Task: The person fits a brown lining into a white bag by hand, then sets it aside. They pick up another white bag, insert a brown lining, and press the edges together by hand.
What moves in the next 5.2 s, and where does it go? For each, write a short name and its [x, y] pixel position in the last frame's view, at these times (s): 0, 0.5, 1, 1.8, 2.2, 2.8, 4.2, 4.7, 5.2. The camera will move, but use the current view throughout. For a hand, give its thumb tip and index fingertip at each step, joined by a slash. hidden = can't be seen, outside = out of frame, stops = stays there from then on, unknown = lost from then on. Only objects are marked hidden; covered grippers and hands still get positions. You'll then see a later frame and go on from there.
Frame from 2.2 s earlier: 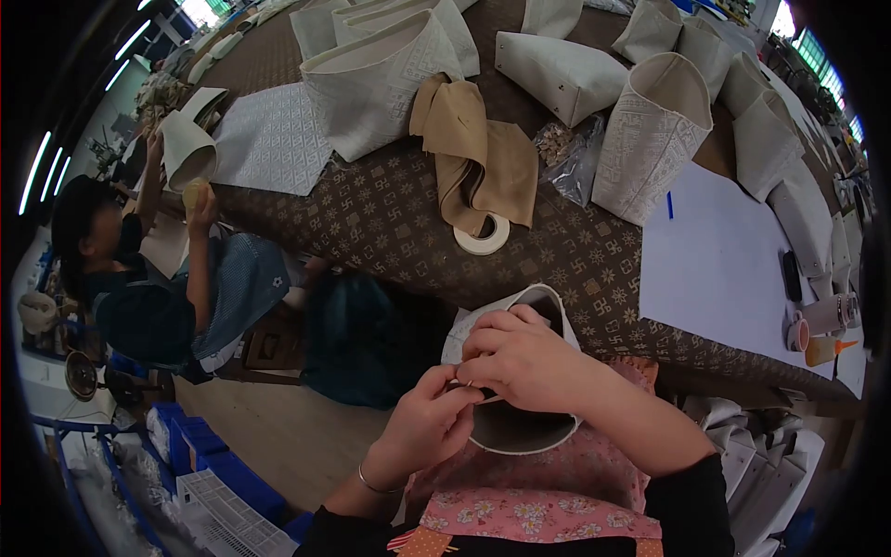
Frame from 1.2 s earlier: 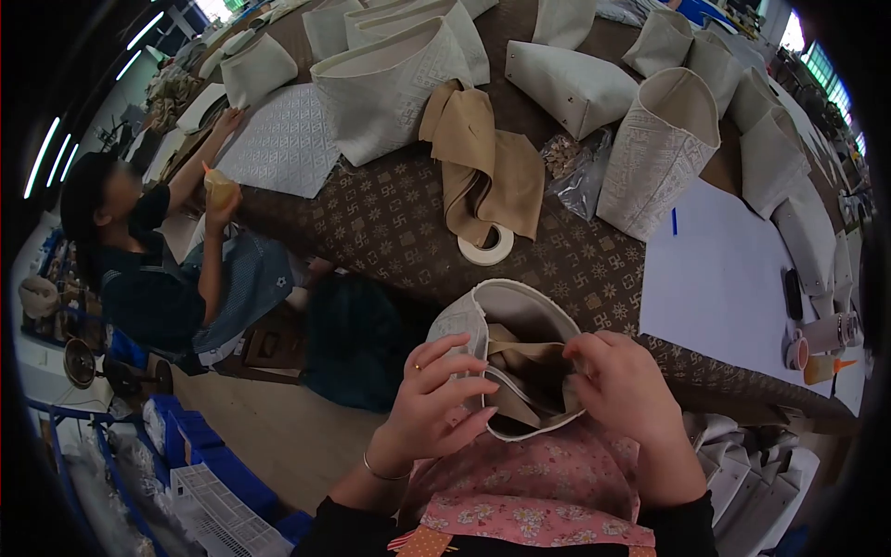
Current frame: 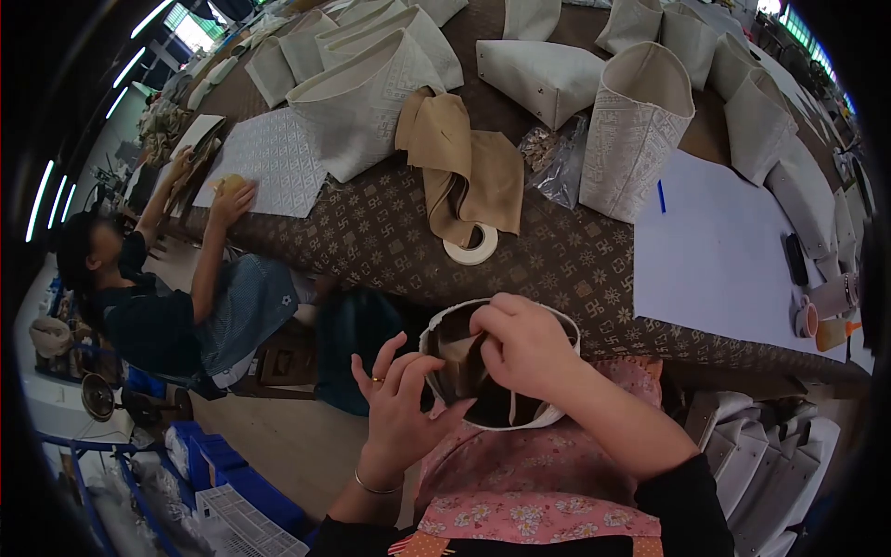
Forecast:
brown lining with zip pocket: [480, 365] [483, 361] [487, 371] [487, 369] [487, 374] [485, 377] [487, 369] [486, 373] [488, 382]
left hand: [467, 399]/[438, 368] [454, 371]/[445, 349] [454, 360]/[457, 347] [463, 353]/[450, 344] [442, 324]/[436, 327] [439, 325]/[431, 334] [445, 321]/[448, 309] [460, 343]/[451, 323] [452, 390]/[450, 362]
right hand: [490, 339]/[481, 331] [512, 330]/[497, 325] [481, 358]/[465, 338] [482, 338]/[475, 329] [467, 321]/[463, 312] [461, 324]/[460, 316] [480, 310]/[474, 300] [478, 317]/[465, 305] [450, 343]/[443, 333]

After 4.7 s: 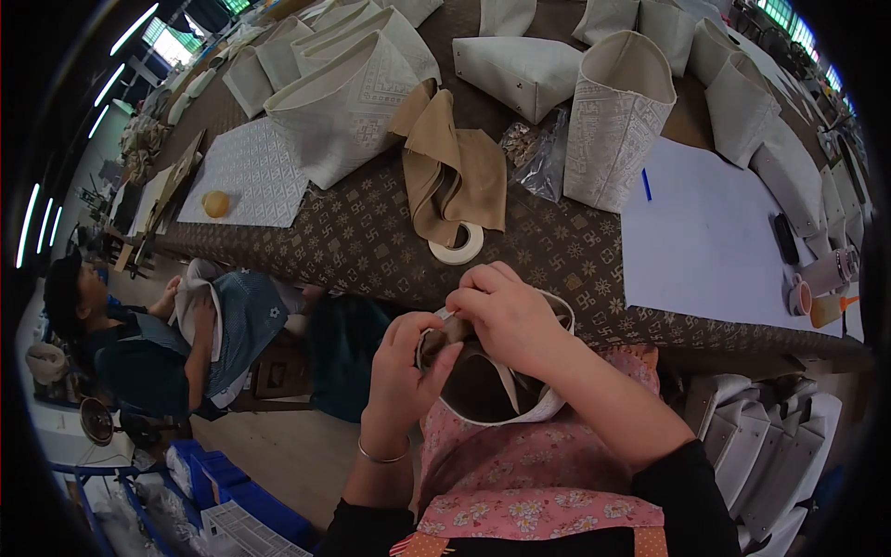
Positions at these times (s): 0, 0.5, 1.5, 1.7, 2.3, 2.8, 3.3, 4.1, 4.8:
white embossed bag: [498, 362] [497, 360] [494, 358] [502, 363] [518, 356] [532, 356] [525, 358] [534, 376] [533, 371]
brown lining with zip pocket: [480, 373] [483, 382] [481, 389] [486, 395] [520, 353] [573, 362] [576, 372] [578, 376] [573, 365]
left hand: [452, 345]/[442, 325] [447, 393]/[444, 365] [446, 391]/[442, 367] [446, 391]/[445, 369] [486, 345]/[496, 318] [541, 350]/[557, 332] [550, 361]/[556, 349] [535, 366]/[533, 364] [531, 329]/[527, 330]
right hand: [469, 317]/[455, 306] [442, 345]/[435, 336] [440, 354]/[432, 347] [441, 357]/[433, 354] [548, 368]/[579, 296] [616, 375]/[613, 329] [607, 358]/[613, 343] [614, 371]/[626, 365] [617, 344]/[620, 339]

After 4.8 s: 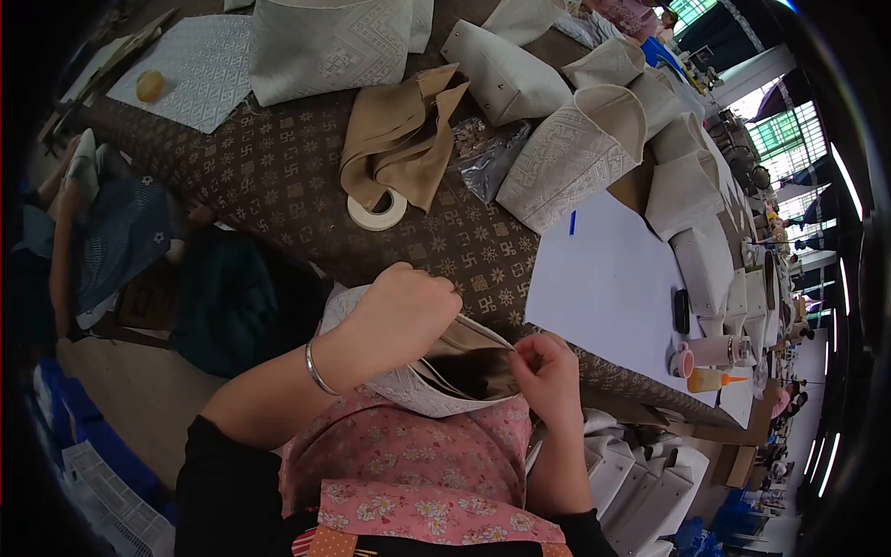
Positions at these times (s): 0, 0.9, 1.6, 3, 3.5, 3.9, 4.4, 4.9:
white embossed bag: [425, 362] [421, 361] [423, 366] [428, 362] [425, 365] [434, 369] [439, 366] [415, 347]
brown lining with zip pocket: [468, 365] [457, 360] [444, 361] [434, 351] [433, 357] [437, 366] [444, 364] [424, 342]
left hand: [435, 318]/[431, 319] [427, 316]/[426, 315] [421, 312]/[430, 302] [395, 311]/[413, 294] [407, 318]/[412, 305] [404, 310]/[415, 296] [397, 303]/[412, 292] [326, 302]/[339, 290]
right hand: [512, 355]/[516, 351] [486, 333]/[486, 324] [461, 325]/[450, 316] [443, 326]/[443, 317] [431, 322]/[430, 312] [424, 315]/[423, 303] [496, 342]/[492, 332] [458, 410]/[460, 373]

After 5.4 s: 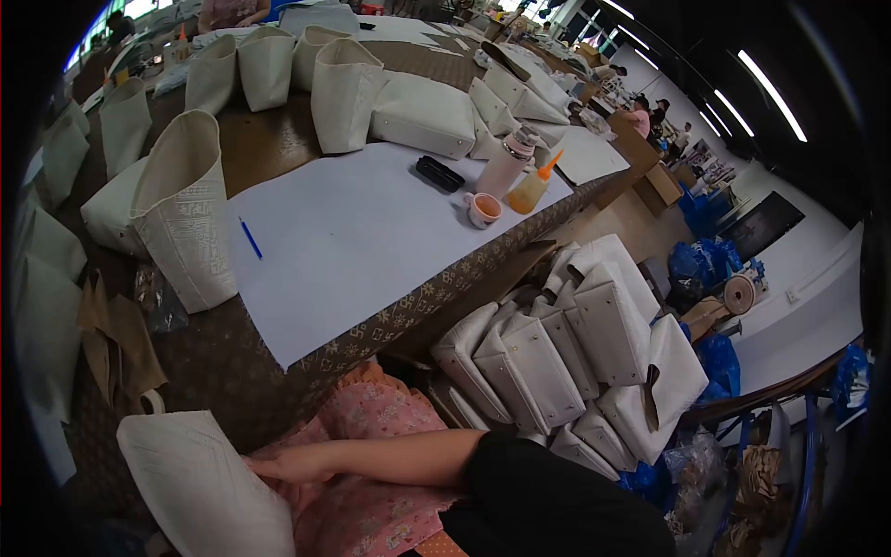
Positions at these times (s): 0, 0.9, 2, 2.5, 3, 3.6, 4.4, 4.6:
white embossed bag: [209, 487] [261, 444] [247, 449] [253, 452] [259, 452] [263, 452] stops
left hand: [255, 485]/[251, 461] [332, 520]/[330, 483] [213, 439]/[207, 409] [210, 437]/[203, 408] [211, 441]/[202, 410] [220, 444]/[209, 411] [214, 435]/[206, 416] [204, 430]/[202, 420]
right hand: [240, 461]/[246, 478] [334, 371]/[324, 366] [288, 370]/[292, 363] [276, 383]/[277, 378] [254, 397]/[252, 393] [249, 404]/[240, 399] [228, 427]/[220, 421] [228, 423]/[227, 420]

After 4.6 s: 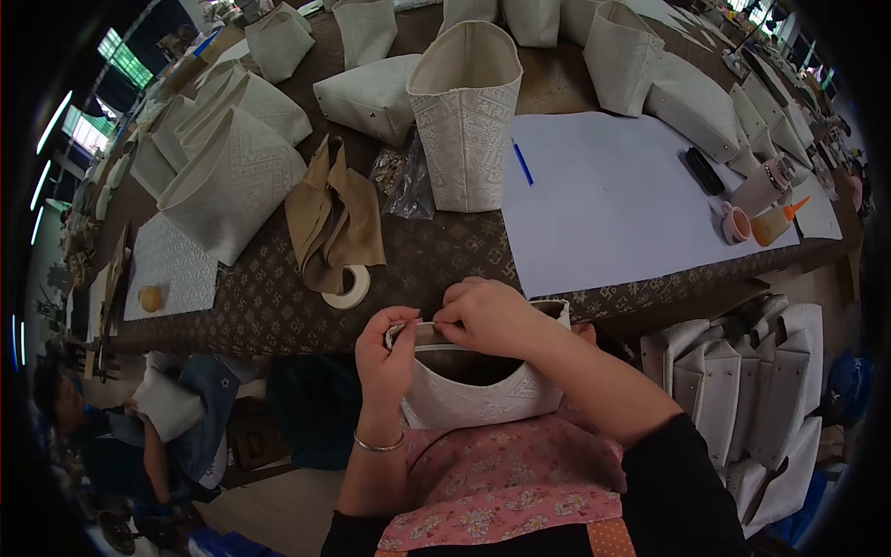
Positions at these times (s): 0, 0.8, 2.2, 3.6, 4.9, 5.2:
white embossed bag: [480, 373] [483, 367] [780, 474] [805, 455] stops
brown lining with zip pocket: [468, 359] [481, 340] hidden hidden hidden hidden
left hand: [411, 324]/[414, 313] [383, 309]/[409, 291] [443, 361]/[446, 361] [460, 370]/[460, 362] [421, 272]/[421, 264] [423, 271]/[421, 262]
right hand: [444, 327]/[441, 323] [551, 372]/[543, 326] [773, 485]/[775, 496] [794, 314]/[797, 307] [710, 132]/[737, 130] [708, 128]/[724, 142]

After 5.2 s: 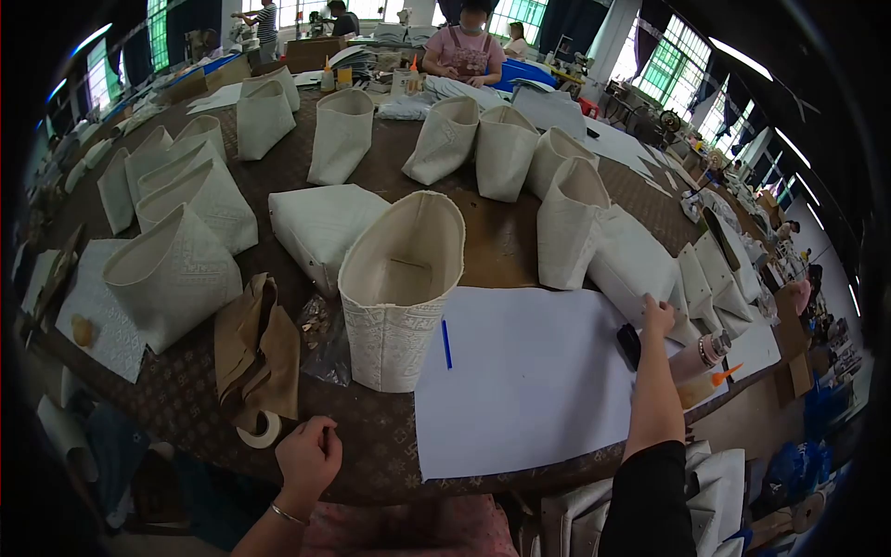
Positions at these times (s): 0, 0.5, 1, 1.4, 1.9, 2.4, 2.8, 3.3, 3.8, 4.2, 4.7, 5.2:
white embossed bag: [572, 223] [523, 223] [510, 233] [589, 243] [422, 534] [383, 519] [384, 523] [385, 534] outside stops
brown fabric lining: [256, 355] [256, 355] [256, 355] [256, 355] [256, 355] [256, 355] [256, 355] [256, 344] [191, 404] [395, 476] [475, 456] outside
left hand: [332, 434]/[331, 427] [332, 437]/[332, 428] [333, 435]/[330, 428] [333, 436]/[331, 429] [329, 469]/[328, 450] [288, 504]/[286, 488] [297, 500]/[292, 481] [230, 374]/[213, 354] [177, 442]/[176, 432] outside outside outside
right hand: [648, 299]/[662, 310] [550, 270]/[587, 233] [541, 260]/[556, 243] [609, 307]/[611, 295] [490, 513]/[480, 506] [449, 507]/[440, 503] [450, 505]/[442, 501] [464, 505]/[459, 500] [492, 514]/[497, 500] [393, 549]/[402, 509] [479, 507]/[483, 481] outside/[377, 551]

